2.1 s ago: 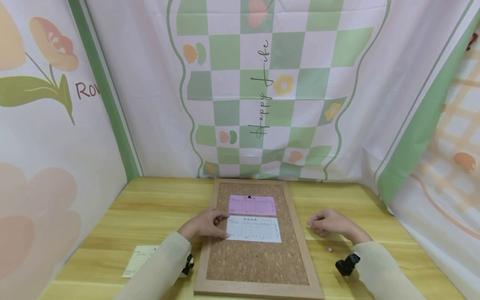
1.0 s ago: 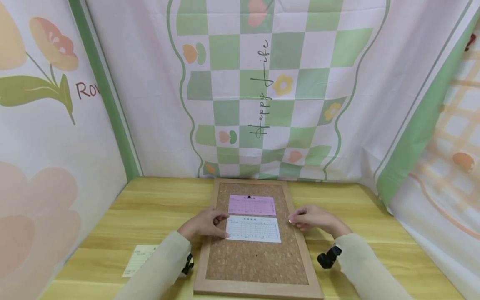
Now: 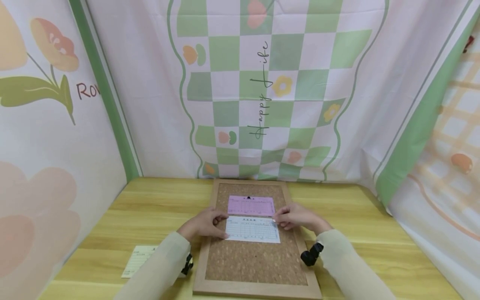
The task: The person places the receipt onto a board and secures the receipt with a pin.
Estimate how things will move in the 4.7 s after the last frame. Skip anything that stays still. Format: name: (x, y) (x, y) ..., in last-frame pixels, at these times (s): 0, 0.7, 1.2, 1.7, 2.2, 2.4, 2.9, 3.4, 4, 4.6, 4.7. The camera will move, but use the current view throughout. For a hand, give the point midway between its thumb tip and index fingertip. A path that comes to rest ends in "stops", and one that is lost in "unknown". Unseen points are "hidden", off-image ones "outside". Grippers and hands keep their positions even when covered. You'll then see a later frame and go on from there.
small white push pin: (274, 220) (264, 219) (258, 218) (253, 217) (250, 216) stops
right hand: (284, 219) (275, 219) (269, 216) (264, 216) (261, 215) stops

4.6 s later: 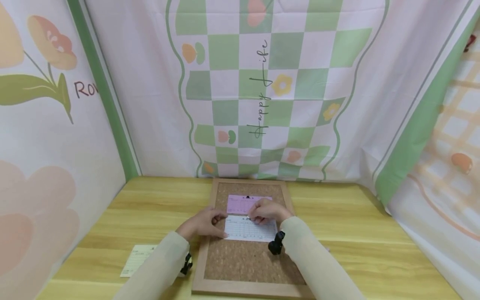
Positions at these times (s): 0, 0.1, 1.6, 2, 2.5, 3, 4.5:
right hand: (260, 216) (260, 216) (261, 218) (260, 218) (259, 217) (261, 215) (278, 215)

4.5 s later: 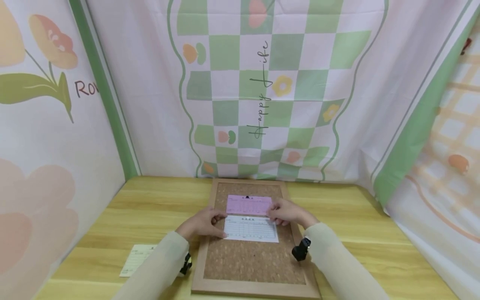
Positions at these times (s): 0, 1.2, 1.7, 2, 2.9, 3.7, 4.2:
left hand: (237, 226) (237, 226) (236, 226) (236, 226) (234, 226) (223, 227) (214, 231)
right hand: (278, 215) (296, 209) (299, 213) stops

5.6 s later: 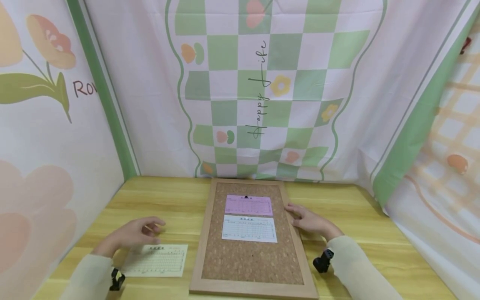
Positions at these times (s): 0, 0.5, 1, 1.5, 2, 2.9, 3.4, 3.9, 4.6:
pale yellow receipt: (155, 260) (155, 260) (155, 260) (155, 259) (155, 257) (157, 258) (157, 257) (156, 253) (160, 241)
left hand: (172, 235) (162, 240) (160, 247) (159, 249) (160, 251) (161, 249) (162, 249) (160, 243) (161, 230)

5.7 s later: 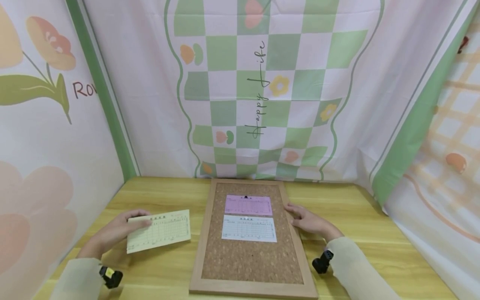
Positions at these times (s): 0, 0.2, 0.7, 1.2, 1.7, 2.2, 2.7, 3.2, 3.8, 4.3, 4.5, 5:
pale yellow receipt: (159, 231) (160, 230) (166, 226) (172, 225) (183, 225) (194, 225) (204, 228) (211, 231) (221, 234) (229, 235) (231, 236) (234, 235)
left hand: (161, 220) (162, 219) (167, 216) (173, 215) (184, 215) (196, 215) (207, 217) (214, 218) (223, 221) (231, 222) (233, 223) (236, 222)
right hand: (298, 214) (298, 214) (298, 214) (297, 214) (297, 215) (297, 212) (296, 211) (297, 210) (284, 211) (273, 217) (272, 222) (273, 228)

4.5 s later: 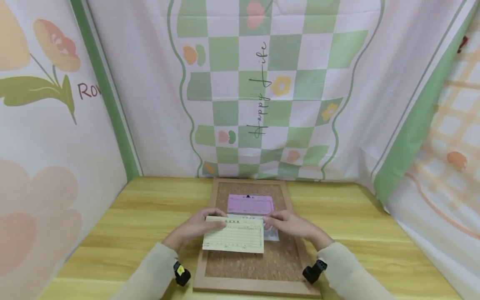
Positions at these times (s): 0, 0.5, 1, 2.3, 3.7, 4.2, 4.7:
pale yellow receipt: (234, 234) (237, 233) (242, 234) (249, 247) (251, 257) stops
left hand: (236, 222) (239, 221) (237, 221) (234, 235) (236, 244) stops
right hand: (274, 221) (276, 226) (280, 227) (287, 239) (289, 249) stops

